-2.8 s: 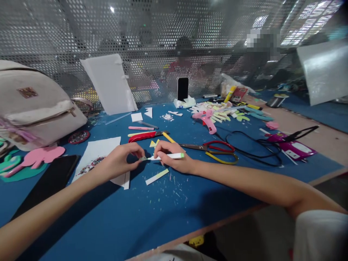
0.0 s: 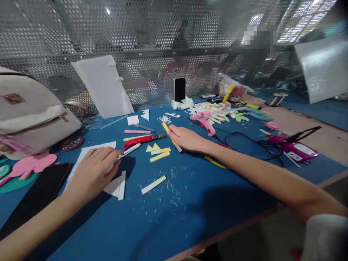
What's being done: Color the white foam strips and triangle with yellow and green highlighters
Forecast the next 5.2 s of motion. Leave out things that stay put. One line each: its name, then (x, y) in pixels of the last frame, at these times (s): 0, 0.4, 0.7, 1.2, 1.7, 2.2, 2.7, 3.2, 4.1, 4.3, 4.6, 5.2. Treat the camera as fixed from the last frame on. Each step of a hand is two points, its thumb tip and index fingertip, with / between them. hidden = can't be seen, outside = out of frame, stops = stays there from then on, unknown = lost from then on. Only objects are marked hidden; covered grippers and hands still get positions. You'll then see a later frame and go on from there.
yellow highlighter: (172, 137) (171, 129) (169, 131) (171, 127) (171, 124) (178, 118) (168, 160) (163, 169) (164, 173) (164, 170) (165, 164) (166, 174)
clear cap of the yellow highlighter: (179, 149) (178, 146) (178, 144) (176, 140) (175, 140) stops
white foam strip with green coloring: (153, 185) (153, 185) (154, 184) (155, 188) (146, 198) (148, 195) (147, 190) (146, 188) (145, 189) (147, 190) stops
left hand: (122, 163)/(125, 158) (148, 195)/(147, 183) (144, 190)/(147, 185) (142, 185)/(148, 187) (147, 198)/(148, 172) (140, 205)/(149, 170) (133, 217)/(154, 211) (139, 205)/(137, 194) (132, 189)/(136, 190) (133, 188)/(136, 190) (133, 188)/(137, 189) (133, 187)/(138, 187)
right hand: (168, 134)/(171, 137) (169, 127)/(168, 131) (167, 129)/(167, 133) (168, 122)/(168, 129) (167, 123)/(169, 128) (173, 118)/(175, 121) (152, 159)/(160, 165) (150, 177)/(157, 177) (152, 179)/(160, 179) (150, 179)/(152, 180) (151, 170)/(155, 178) (152, 183)/(159, 182)

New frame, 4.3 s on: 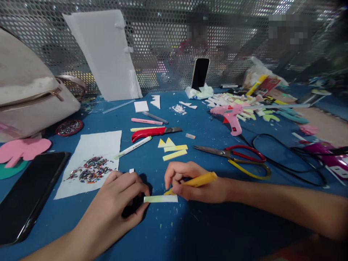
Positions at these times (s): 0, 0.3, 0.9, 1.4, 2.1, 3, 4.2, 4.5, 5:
yellow highlighter: (192, 183) (197, 177) (192, 186) (190, 186) (191, 185) (190, 187) (189, 187) (190, 186) (191, 185)
right hand: (170, 192)/(171, 190) (174, 181)/(176, 189) (170, 195)/(179, 192) (169, 197)/(175, 194) (168, 196)/(181, 194) (168, 200)/(179, 197) (168, 206)/(175, 200) (168, 201)/(179, 198) (169, 196)/(181, 195)

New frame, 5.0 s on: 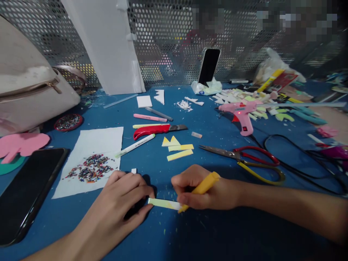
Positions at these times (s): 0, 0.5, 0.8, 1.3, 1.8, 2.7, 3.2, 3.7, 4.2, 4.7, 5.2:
right hand: (175, 202)/(188, 200) (174, 201)/(188, 201) (174, 199)/(187, 198) (173, 197)/(186, 197) (174, 197)/(188, 199) (173, 205)/(183, 202) (174, 209)/(181, 204) (176, 214)/(179, 207) (175, 212)/(180, 206) (174, 207)/(182, 202) (174, 203)/(188, 200)

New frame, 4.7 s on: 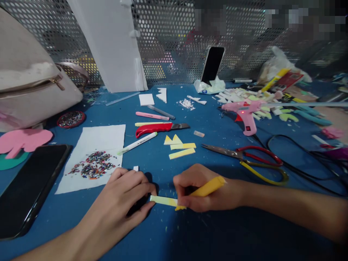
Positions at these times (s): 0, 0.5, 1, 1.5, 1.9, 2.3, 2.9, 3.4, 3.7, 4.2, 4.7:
yellow highlighter: (201, 193) (203, 190) (200, 186) (201, 188) (203, 189) (199, 188) (202, 189) (203, 189) (203, 185) (204, 190) (201, 183)
right hand: (177, 204)/(184, 201) (177, 201)/(190, 198) (177, 195)/(187, 195) (177, 200)/(189, 197) (177, 199)/(191, 198) (177, 201)/(187, 199) (178, 200)/(189, 200) (179, 198)/(192, 200) (179, 195)/(191, 199) (181, 199)/(197, 203) (180, 190)/(190, 196)

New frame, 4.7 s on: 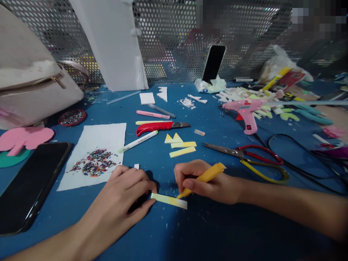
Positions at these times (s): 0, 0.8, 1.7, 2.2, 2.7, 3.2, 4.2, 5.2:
yellow highlighter: (202, 180) (202, 184) (203, 186) (202, 183) (200, 181) (203, 185) (199, 185) (209, 188)
right hand: (181, 187)/(190, 193) (180, 193)/(193, 196) (178, 195)/(197, 196) (178, 190)/(193, 194) (178, 189)/(191, 193) (180, 195)/(194, 199) (179, 197)/(191, 196) (180, 191)/(194, 193)

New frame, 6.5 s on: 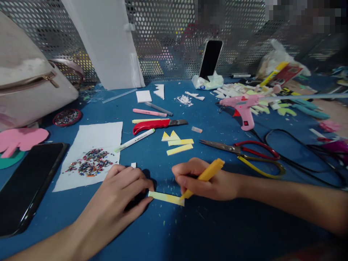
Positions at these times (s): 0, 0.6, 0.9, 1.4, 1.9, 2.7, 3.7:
yellow highlighter: (203, 178) (203, 181) (200, 185) (201, 186) (201, 186) (202, 185) (200, 182)
right hand: (176, 185)/(193, 187) (176, 188)/(191, 190) (175, 192)/(188, 190) (175, 200)/(189, 195) (176, 197)/(188, 195) (176, 197)/(191, 195) (175, 185)/(190, 191)

